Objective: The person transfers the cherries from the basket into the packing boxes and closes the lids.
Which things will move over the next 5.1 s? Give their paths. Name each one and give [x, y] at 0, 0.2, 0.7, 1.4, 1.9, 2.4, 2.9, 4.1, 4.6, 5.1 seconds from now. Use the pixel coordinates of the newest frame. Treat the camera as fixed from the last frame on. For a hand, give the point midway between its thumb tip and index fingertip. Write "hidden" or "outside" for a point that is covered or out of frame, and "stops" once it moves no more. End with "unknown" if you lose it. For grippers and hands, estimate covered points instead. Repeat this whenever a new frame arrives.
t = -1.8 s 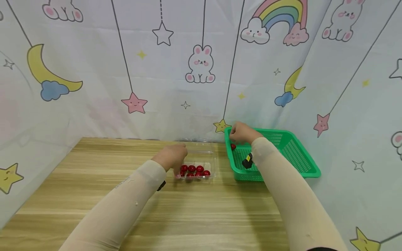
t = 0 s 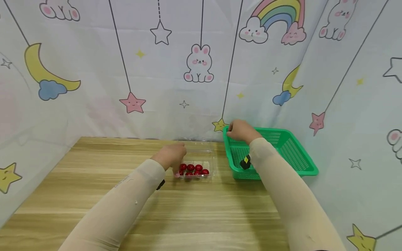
red cherry: [225, 139] [218, 135] [202, 160] [203, 161] stops
left hand: [177, 167] [177, 167] [179, 164] [180, 162] [174, 147] [174, 150] [172, 148] [171, 148] [169, 153] [169, 149]
right hand: [225, 135] [212, 138] [200, 160] [197, 153] [206, 144] [208, 148] [207, 149] stops

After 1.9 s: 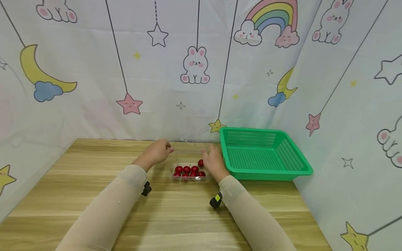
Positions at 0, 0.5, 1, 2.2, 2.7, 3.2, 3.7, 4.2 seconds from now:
right hand: [203, 145] [205, 149] [204, 150] [204, 150] [204, 150] [204, 152] stops

